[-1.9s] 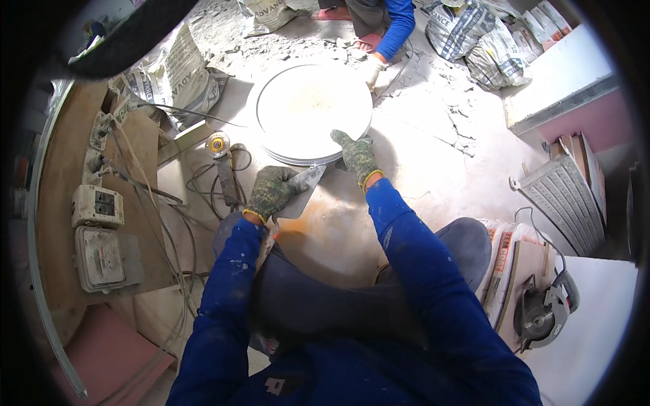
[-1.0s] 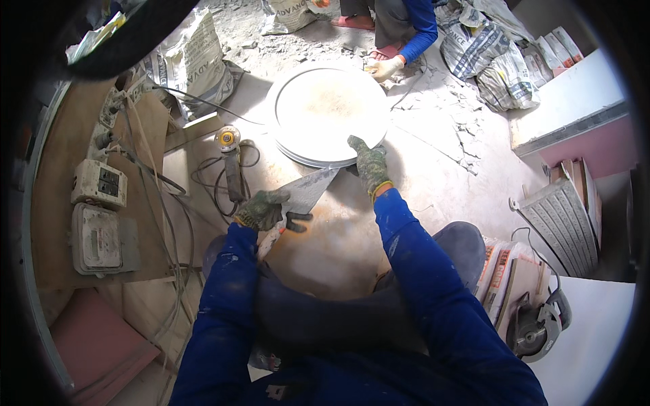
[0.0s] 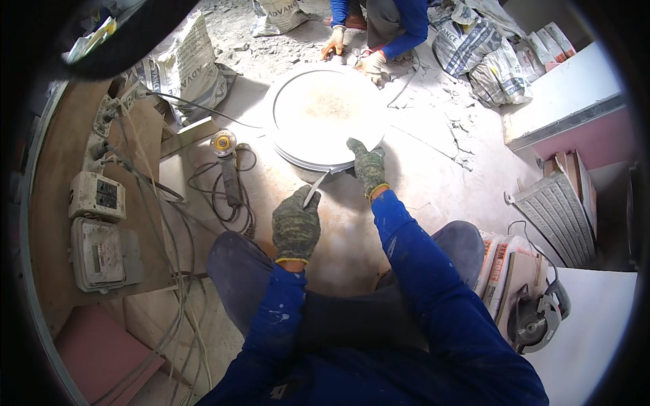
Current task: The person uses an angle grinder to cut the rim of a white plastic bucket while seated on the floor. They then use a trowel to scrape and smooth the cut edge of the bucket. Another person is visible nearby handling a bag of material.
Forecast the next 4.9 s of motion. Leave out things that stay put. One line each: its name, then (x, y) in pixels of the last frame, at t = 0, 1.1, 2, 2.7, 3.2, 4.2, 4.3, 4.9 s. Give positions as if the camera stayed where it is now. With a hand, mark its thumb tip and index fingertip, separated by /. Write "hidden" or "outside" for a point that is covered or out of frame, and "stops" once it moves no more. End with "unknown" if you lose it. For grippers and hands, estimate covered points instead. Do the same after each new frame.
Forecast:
pointed trowel with wooden handle: (312, 193) (305, 192) (295, 191) (284, 191) (342, 195) (429, 173) (412, 183) (399, 191)
left hand: (315, 197)/(309, 190) (309, 199)/(304, 196) (294, 190)/(298, 188) (292, 197)/(292, 185) (335, 204)/(332, 186) (366, 179)/(358, 168) (345, 178)/(333, 174) (359, 156)/(344, 154)
right hand: (347, 140)/(365, 149) (344, 141)/(364, 148) (340, 141)/(357, 148) (342, 140)/(360, 150) (367, 195)/(365, 184) (430, 183)/(428, 157) (422, 189)/(408, 167) (396, 195)/(393, 183)

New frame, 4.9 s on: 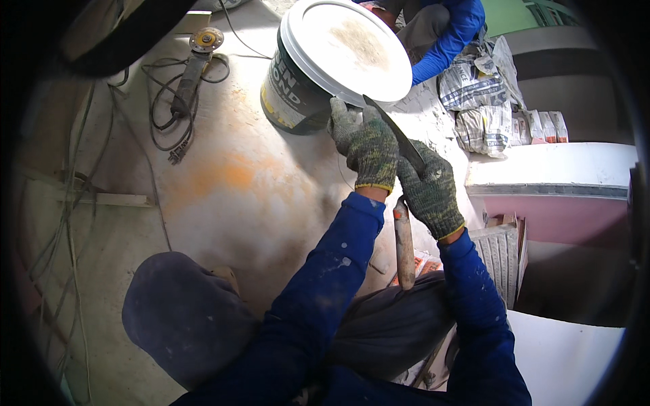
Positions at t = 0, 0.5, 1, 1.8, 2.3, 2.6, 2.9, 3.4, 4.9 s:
pointed trowel with wooden handle: (408, 157) (406, 157) (395, 155) (378, 140) (365, 190) (314, 190) (320, 181) (349, 178) (349, 178)
left hand: (366, 107)/(344, 100) (345, 103)/(342, 102) (317, 63)/(308, 65) (329, 61)/(310, 60) (319, 77)/(302, 61) (248, 103)/(243, 85) (158, 109)/(164, 99) (183, 59)/(182, 55) unknown
right hand: (403, 160)/(400, 147) (409, 155)/(393, 124) (401, 152)/(383, 117) (387, 166)/(377, 127) (347, 177)/(338, 156) (295, 183)/(294, 170) (301, 177)/(303, 167) (181, 157)/(176, 150) outside

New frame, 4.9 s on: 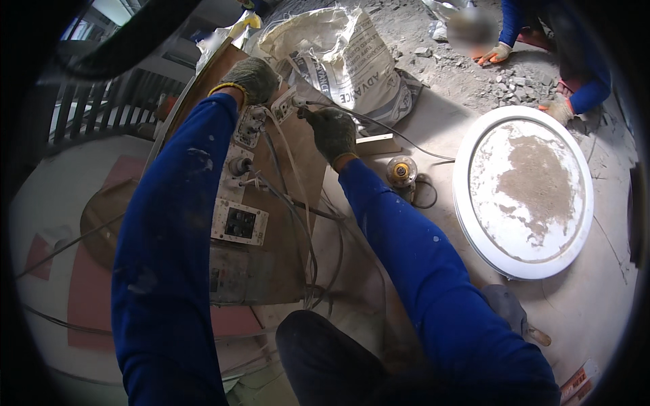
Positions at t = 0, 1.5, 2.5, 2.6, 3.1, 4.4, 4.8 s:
corded angle grinder: (402, 181) (402, 181) (396, 197) (394, 199) (394, 245) (456, 287) (462, 277)
left hand: (265, 84)/(262, 82) (268, 99)/(266, 90) (412, 222)/(406, 219) (411, 223)/(406, 224) (389, 306)/(390, 296) (436, 371)/(435, 340) (438, 364)/(434, 328)
right hand: (303, 118)/(312, 121) (291, 120)/(285, 116) (435, 281)/(436, 278) (434, 285)/(435, 282) (412, 282)/(419, 254) (475, 315)/(466, 299) (480, 300)/(466, 286)

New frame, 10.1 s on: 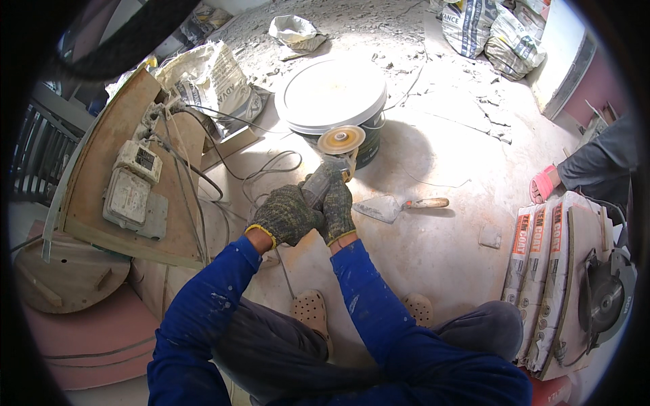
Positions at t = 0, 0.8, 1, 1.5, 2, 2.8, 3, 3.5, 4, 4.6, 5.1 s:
right hand: (332, 169)/(320, 169) (333, 168)/(321, 168) (334, 169)/(322, 168) (336, 167)/(324, 168) (336, 173)/(321, 172) (342, 171)/(320, 170) stops

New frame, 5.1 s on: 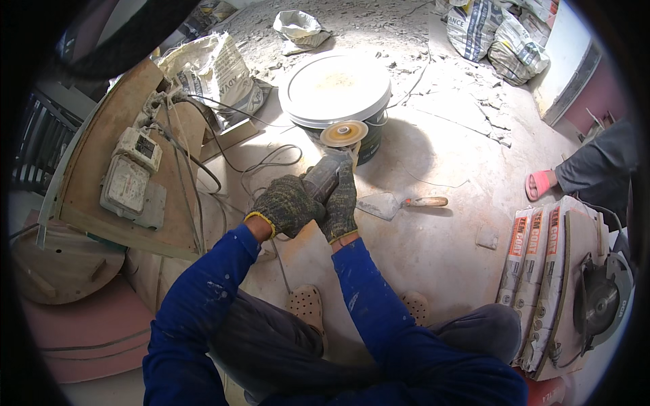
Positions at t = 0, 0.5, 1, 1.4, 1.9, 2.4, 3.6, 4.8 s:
pointed trowel with wooden handle: (395, 204) (395, 204) (395, 204) (395, 204) (395, 204) (395, 204) (395, 204) (358, 177)
corded angle grinder: (325, 173) (326, 171) (272, 195) (264, 211) (283, 200) (263, 206) (263, 207) (266, 174)
left hand: (322, 213)/(301, 208) (321, 216)/(299, 201) (271, 235)/(258, 231) (274, 240)/(267, 239) (294, 219)/(285, 221) (283, 227)/(272, 226) (281, 228)/(267, 234) (334, 130)/(339, 133)
right hand: (348, 162)/(324, 159) (347, 164)/(324, 160) (292, 193)/(277, 189) (308, 222)/(298, 216) (331, 210)/(324, 209) (321, 203)/(321, 201) (377, 187)/(374, 175) (357, 210)/(362, 200)

